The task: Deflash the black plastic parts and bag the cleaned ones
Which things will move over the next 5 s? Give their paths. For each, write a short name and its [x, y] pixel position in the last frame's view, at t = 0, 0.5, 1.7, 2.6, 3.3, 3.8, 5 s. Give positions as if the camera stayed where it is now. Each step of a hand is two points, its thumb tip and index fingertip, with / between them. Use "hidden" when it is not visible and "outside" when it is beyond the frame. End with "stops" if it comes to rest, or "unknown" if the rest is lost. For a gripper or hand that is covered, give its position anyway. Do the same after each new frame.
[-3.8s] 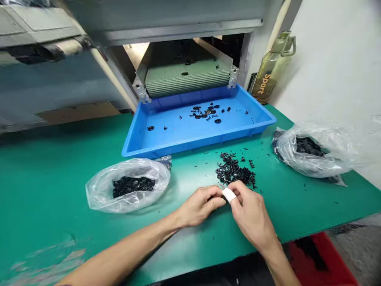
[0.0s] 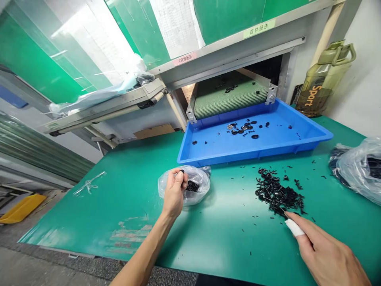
slim trimming knife with white handle: [285, 216] [284, 217] [256, 215] [277, 211] [289, 214] [265, 213] [270, 210]
left hand: [181, 171]/[182, 172] [184, 168]/[185, 169] [253, 213]/[253, 207] [255, 210]/[257, 209] [258, 191]/[262, 190] [265, 211]/[260, 200] [265, 214]/[266, 209]
right hand: [295, 231]/[284, 213] [296, 233]/[285, 214] [268, 227]/[257, 212] [286, 219]/[276, 217] [298, 222]/[287, 222] [279, 227]/[266, 212] [282, 220]/[280, 229]

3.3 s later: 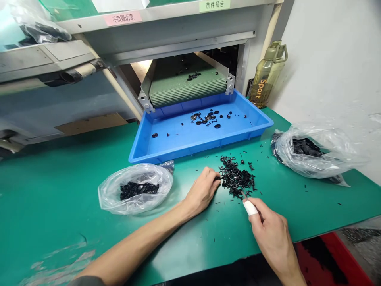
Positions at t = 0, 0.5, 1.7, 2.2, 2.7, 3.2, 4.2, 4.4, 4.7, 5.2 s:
slim trimming knife with white handle: [245, 197] [226, 201] [231, 197] [250, 192] [249, 194] [236, 203] [234, 202] [229, 199] [232, 193] [243, 193]
small round black plastic part: hidden hidden hidden hidden hidden [223, 191] [227, 198] [224, 194] [225, 197] hidden
left hand: [220, 182]/[224, 179] [226, 200]/[222, 190] [226, 203]/[227, 197] [223, 186]/[221, 190] [224, 185]/[223, 187] [224, 186]/[227, 192] [231, 198]/[231, 198] [227, 196]/[230, 194] [227, 199]/[230, 194] [217, 175]/[216, 187]
right hand: [251, 203]/[244, 205] [238, 212]/[227, 200] [240, 204]/[238, 212] [257, 200]/[250, 199] [257, 200]/[249, 201] [245, 212]/[234, 204] [242, 213]/[234, 200] [237, 212]/[229, 209] [241, 205]/[234, 211] [251, 204]/[246, 211]

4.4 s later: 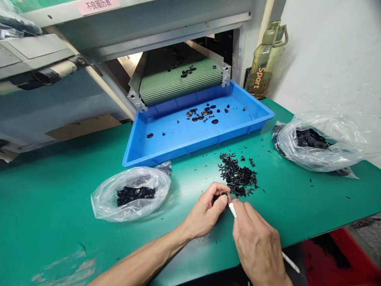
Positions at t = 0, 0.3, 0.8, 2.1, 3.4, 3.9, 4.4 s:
slim trimming knife with white handle: [230, 200] [233, 193] [244, 192] [263, 194] [231, 197] [232, 201] [230, 197]
left hand: [228, 197]/[230, 194] [228, 201]/[231, 194] [216, 176]/[216, 188] [221, 186]/[228, 183] [229, 197]/[231, 193] [232, 200]/[233, 197] [231, 197]/[230, 194]
right hand: [239, 214]/[231, 210] [243, 205]/[236, 212] [253, 204]/[248, 210] [265, 202]/[257, 206] [242, 210]/[234, 198] [241, 211]/[231, 198] [236, 208]/[229, 195]

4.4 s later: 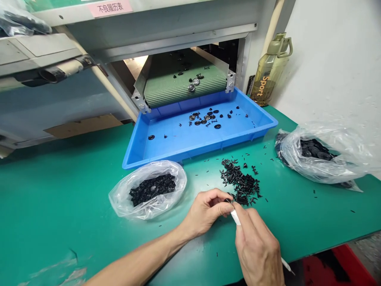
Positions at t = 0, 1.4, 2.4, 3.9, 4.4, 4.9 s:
slim trimming knife with white handle: [233, 206] [264, 201] [243, 209] [247, 214] [243, 211] [245, 208]
small round black plastic part: hidden hidden [241, 209] [237, 207] [235, 206] [235, 202]
left hand: [234, 206]/[233, 202] [241, 201]/[243, 199] [242, 202]/[241, 203] [247, 216]/[241, 204] [242, 211]/[244, 208] [242, 207]/[239, 198]
right hand: [239, 218]/[232, 204] [272, 212]/[260, 209] [254, 220]/[241, 216] [262, 230]/[248, 212] [255, 225]/[241, 210] [256, 219]/[245, 205]

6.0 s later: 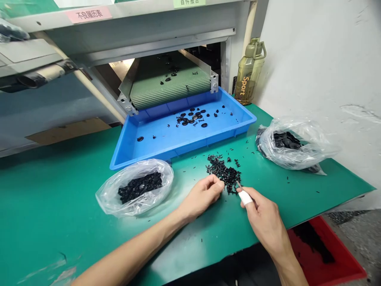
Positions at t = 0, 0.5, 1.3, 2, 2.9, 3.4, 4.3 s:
slim trimming knife with white handle: [239, 186] [240, 187] [244, 187] [236, 200] [227, 200] [225, 196] [235, 192]
small round black plastic part: hidden hidden hidden [232, 199] [222, 195] [221, 193] hidden
left hand: [225, 183]/[222, 191] [233, 192]/[230, 189] [234, 195]/[234, 191] [233, 199]/[237, 200] [228, 198]/[233, 195] [224, 195]/[229, 198] [145, 180]/[152, 186]
right hand: [248, 197]/[236, 191] [247, 198]/[237, 193] [249, 197]/[241, 192] [237, 204]/[231, 207] [235, 210]/[228, 196] [231, 203]/[230, 216] [239, 204]/[232, 200]

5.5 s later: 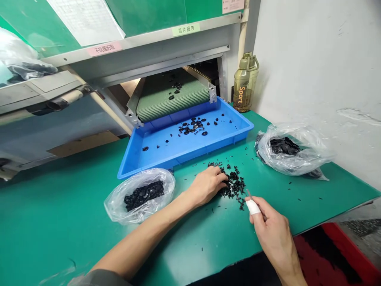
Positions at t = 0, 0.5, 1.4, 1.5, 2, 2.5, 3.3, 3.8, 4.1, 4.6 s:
slim trimming knife with white handle: [249, 195] [243, 198] [226, 211] [224, 210] [221, 207] [231, 198] [238, 198] [230, 208] [228, 208] [227, 210]
small round black plastic part: hidden [211, 192] [215, 198] [217, 199] [215, 202] hidden hidden hidden hidden hidden
left hand: [225, 184]/[227, 181] [212, 193]/[212, 189] [215, 201]/[217, 192] [217, 202]/[219, 196] [218, 208]/[215, 200] [217, 198]/[220, 197] [228, 186]/[232, 187] [228, 214]/[223, 204] [226, 212]/[223, 206] [225, 210]/[222, 201]
right hand: [253, 206]/[244, 202] [249, 211]/[239, 203] [236, 221]/[225, 208] [234, 219]/[225, 207] [229, 219]/[221, 207] [239, 208]/[230, 206] [245, 206]/[237, 209] [237, 215]/[229, 212] [234, 214]/[227, 212] [235, 223]/[229, 208]

